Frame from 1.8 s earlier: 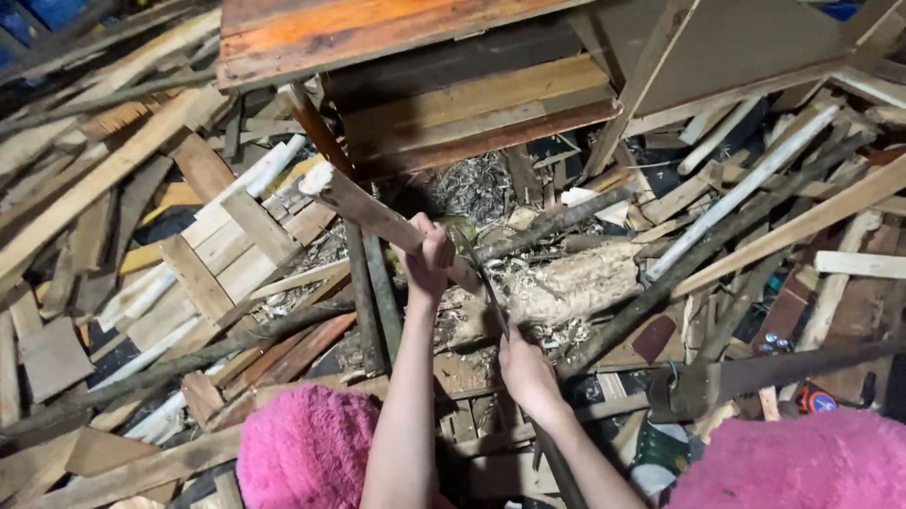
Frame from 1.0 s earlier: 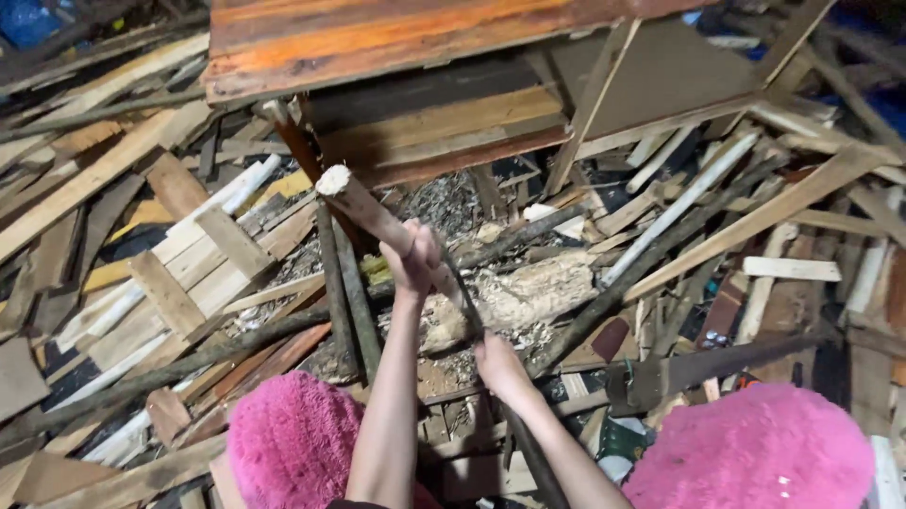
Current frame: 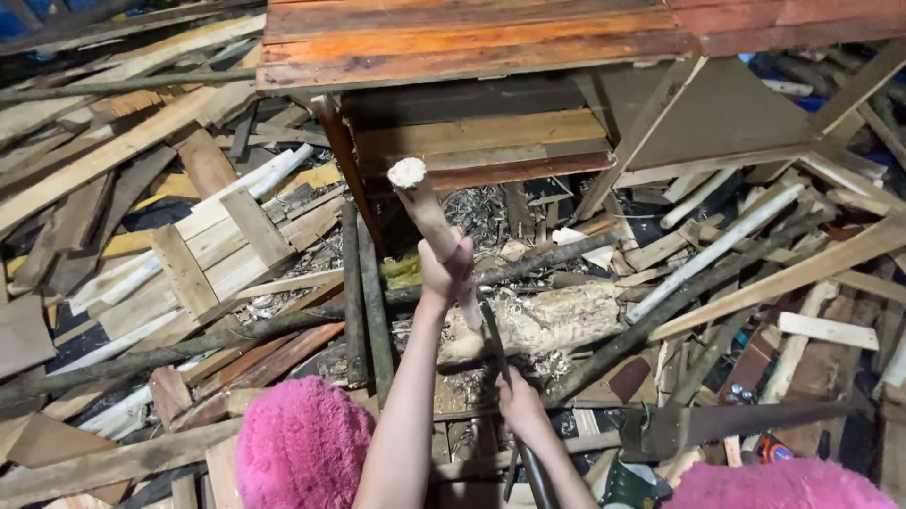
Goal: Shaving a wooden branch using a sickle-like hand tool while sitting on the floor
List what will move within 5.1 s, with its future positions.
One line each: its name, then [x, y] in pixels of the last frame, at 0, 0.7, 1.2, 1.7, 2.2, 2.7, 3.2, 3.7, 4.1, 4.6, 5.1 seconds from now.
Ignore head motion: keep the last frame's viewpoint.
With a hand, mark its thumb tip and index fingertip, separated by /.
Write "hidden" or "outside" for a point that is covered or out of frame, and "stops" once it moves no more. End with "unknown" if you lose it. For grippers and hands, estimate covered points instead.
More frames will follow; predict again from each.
pale peeled wooden branch: [444, 249] [436, 246] [415, 241] [421, 246] [442, 242] [434, 258] [431, 269] [424, 268] [426, 243] [442, 236] [412, 235]
dark curved sickle: [512, 403] [507, 394] [503, 382] [503, 396] [503, 395] [513, 377] [506, 379] [533, 397] [512, 401] stops
left hand: [470, 240]/[464, 253] [460, 241]/[462, 255] [434, 231]/[438, 245] [441, 241]/[446, 248] [464, 239]/[462, 247] [452, 244]/[460, 267] [457, 258]/[458, 265] [435, 247]/[446, 275] [437, 228]/[449, 253] [466, 234]/[463, 244] [427, 217]/[428, 226]
right hand: [509, 392]/[499, 385] [495, 371]/[494, 371] [492, 366]/[487, 372] [496, 379]/[494, 376] [497, 377]/[490, 384] [503, 322]/[495, 320] [484, 315]/[478, 303] [509, 333]/[499, 347] [499, 371]/[493, 392] [502, 379]/[497, 400] [500, 372]/[493, 396]

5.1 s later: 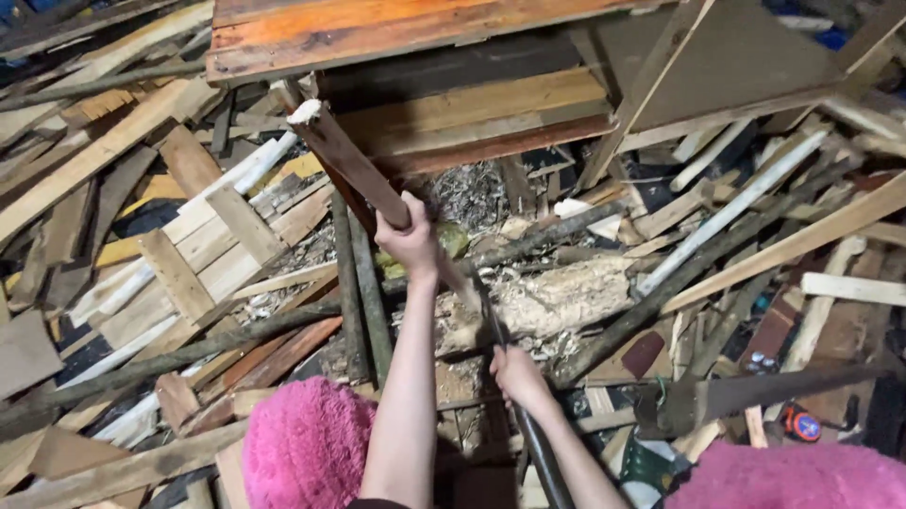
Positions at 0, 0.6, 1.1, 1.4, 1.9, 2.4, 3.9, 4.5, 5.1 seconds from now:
pale peeled wooden branch: [396, 215] [395, 224] [398, 232] [357, 240] [458, 286] [536, 267] [618, 243] [525, 222] [519, 257]
dark curved sickle: [510, 379] [509, 374] [521, 370] [522, 393] [557, 500] stops
left hand: [411, 195]/[413, 205] [411, 198]/[413, 210] [396, 215]/[399, 224] [352, 200]/[364, 215] [402, 204]/[403, 213] [501, 250]/[541, 256] [528, 257]/[541, 272] [524, 252]/[554, 244] [500, 237]/[548, 244]
right hand: [500, 350]/[494, 374] [495, 340]/[492, 365] [507, 366]/[511, 370] [506, 343]/[510, 347] [577, 362]/[538, 342] [585, 361]/[561, 326] [605, 333]/[608, 309] [561, 346]/[536, 381] [562, 357]/[542, 376]

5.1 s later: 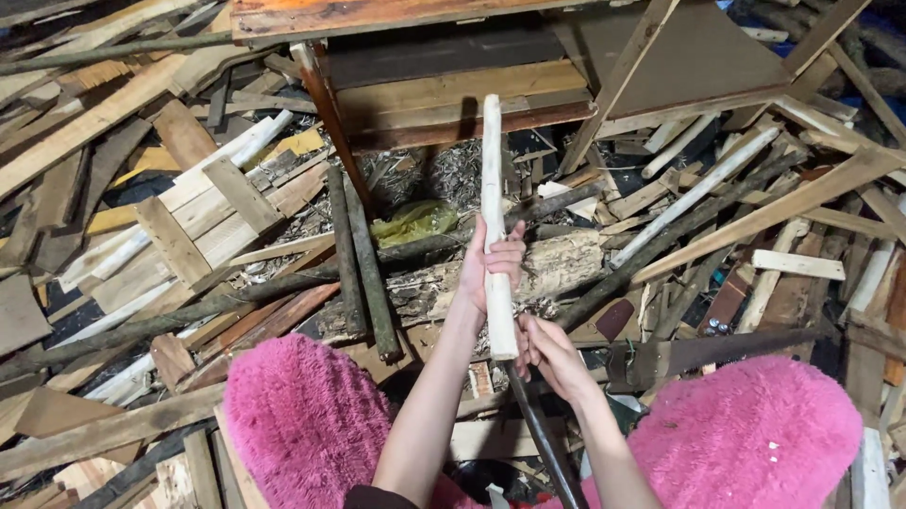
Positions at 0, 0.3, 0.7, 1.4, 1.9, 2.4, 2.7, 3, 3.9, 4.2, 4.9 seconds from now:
pale peeled wooden branch: [494, 230] [484, 228] [490, 241] [461, 216] [387, 216] [264, 239] [253, 250] [232, 250] [208, 258] [248, 232] [321, 226]
dark curved sickle: [528, 403] [528, 403] [528, 403] [523, 394] [559, 300] [512, 343] [493, 346] [499, 335] [482, 352] [463, 362] [464, 360]
left hand: [477, 212]/[520, 217] [475, 214]/[508, 213] [488, 239]/[497, 244] [467, 214]/[479, 202] [442, 225]/[429, 210] [354, 232]/[315, 217] [297, 243]/[318, 213] [269, 246]/[297, 240] [213, 249]/[242, 252] [279, 224]/[299, 232] [324, 209]/[336, 217]
right hand: [532, 319]/[515, 338] [505, 359]/[507, 335] [517, 341]/[519, 330] [499, 355]/[497, 339] [555, 322]/[551, 323] [502, 398]/[506, 374] [500, 379]/[491, 398] [510, 372]/[501, 383] [516, 404]/[516, 420] [501, 425]/[483, 417] [506, 421]/[505, 436]

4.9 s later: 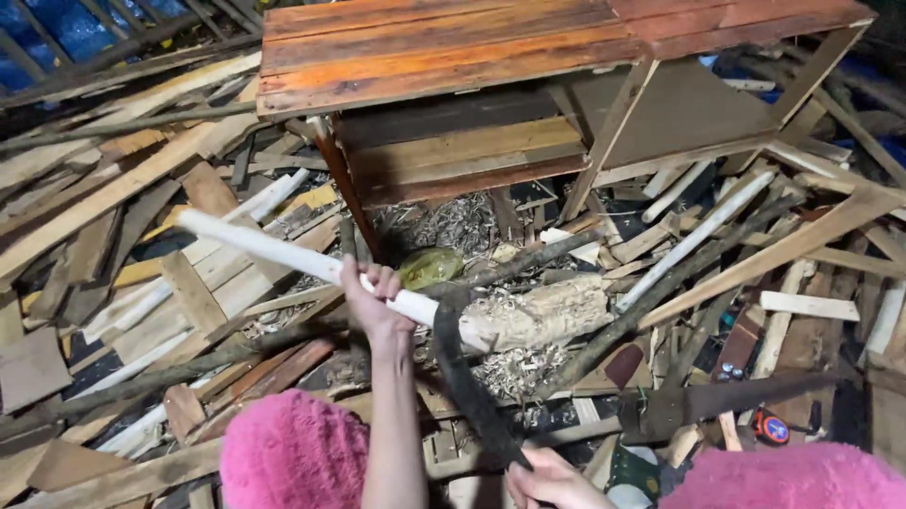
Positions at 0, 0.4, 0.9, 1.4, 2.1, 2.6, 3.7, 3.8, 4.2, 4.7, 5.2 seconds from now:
pale peeled wooden branch: [340, 273] [339, 268] [365, 256] [400, 284] [372, 276] [401, 282] [372, 291] [418, 284] [474, 299] [506, 329] [526, 352]
dark curved sickle: [478, 407] [475, 405] [542, 413] [513, 399] [531, 418] [520, 424] [588, 432] [566, 420] [532, 405] [585, 366] [587, 359]
left hand: [343, 257]/[354, 264] [349, 254]/[361, 267] [392, 251]/[400, 262] [400, 264]/[403, 278] [388, 269]/[390, 279] [403, 270]/[398, 269] [380, 277]/[384, 287] [411, 271]/[420, 281] [465, 286]/[486, 287] [487, 328]/[481, 335] [575, 339]/[560, 350]
right hand: [521, 471]/[520, 487] [519, 477]/[515, 492] [567, 483]/[561, 495] [542, 463]/[546, 487] [561, 495]/outside [563, 485]/[559, 505] [610, 496]/[600, 507] [590, 488]/outside [551, 461]/[556, 395] [592, 403]/[610, 344] [612, 423]/[618, 354]

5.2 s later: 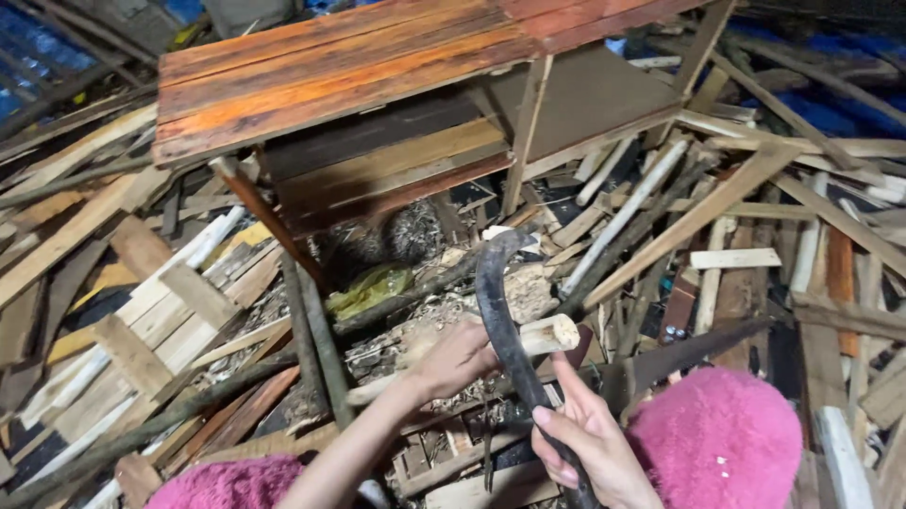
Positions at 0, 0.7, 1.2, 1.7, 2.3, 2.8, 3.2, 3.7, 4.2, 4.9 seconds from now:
pale peeled wooden branch: [460, 363] [438, 383] [416, 398] [358, 366] [333, 362] [305, 363] [310, 368] [293, 375] [286, 385] [338, 264]
dark curved sickle: [515, 361] [501, 372] [513, 382] [556, 364] [487, 392] [478, 396] [476, 405] [471, 411] [483, 416] [546, 354]
left hand: [502, 343]/[496, 355] [490, 382]/[497, 376] [501, 376]/[498, 375] [468, 365]/[451, 351] [437, 359]/[430, 353] [419, 346]/[407, 341] [419, 355]/[415, 354] [425, 361]/[406, 358] [415, 391]/[412, 379] [289, 195]/[295, 204]
right hand: [543, 419]/[547, 349] [519, 426]/[537, 358] [521, 417]/[547, 342] [557, 401]/[559, 358] [516, 442]/[511, 460] [511, 454]/[506, 468] [509, 461]/[506, 475] [509, 472]/[499, 475] [523, 478]/[515, 488] [544, 386]/[549, 401]

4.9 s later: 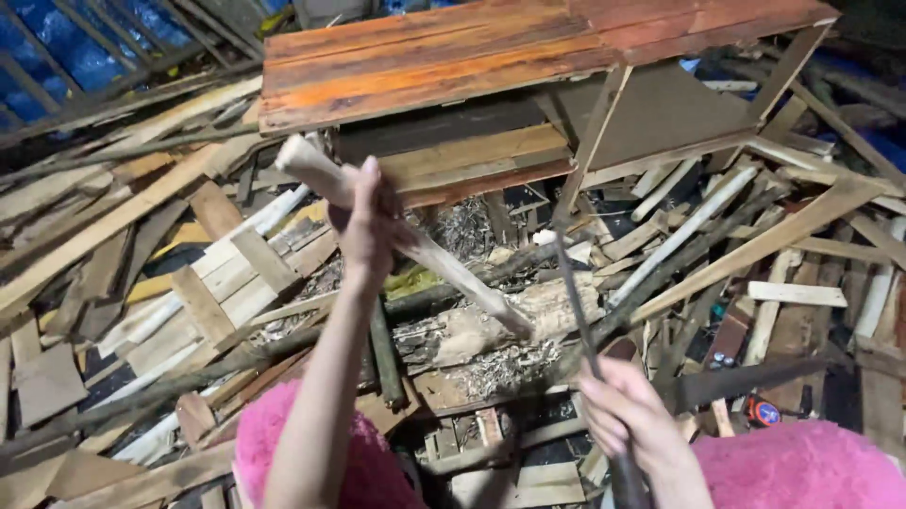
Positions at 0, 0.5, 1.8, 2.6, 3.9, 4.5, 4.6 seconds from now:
pale peeled wooden branch: [408, 240] [438, 275] [425, 302] [425, 310] [437, 302] [438, 303] [443, 313]
dark curved sickle: [590, 353] [547, 352] [496, 371] [491, 377] [496, 367] [505, 374] [499, 385]
left hand: [377, 170]/[376, 180] [426, 211]/[427, 200] [427, 272]/[434, 269] [425, 286]/[398, 250] [437, 293]/[398, 253] [445, 299]/[401, 257] [449, 296]/[409, 250]
right hand: [585, 384]/[588, 399] [531, 354]/[526, 389] [500, 401]/[490, 413] [490, 406]/[489, 381] [499, 407]/[495, 413] [504, 411]/[497, 413] [503, 407]/[497, 404]

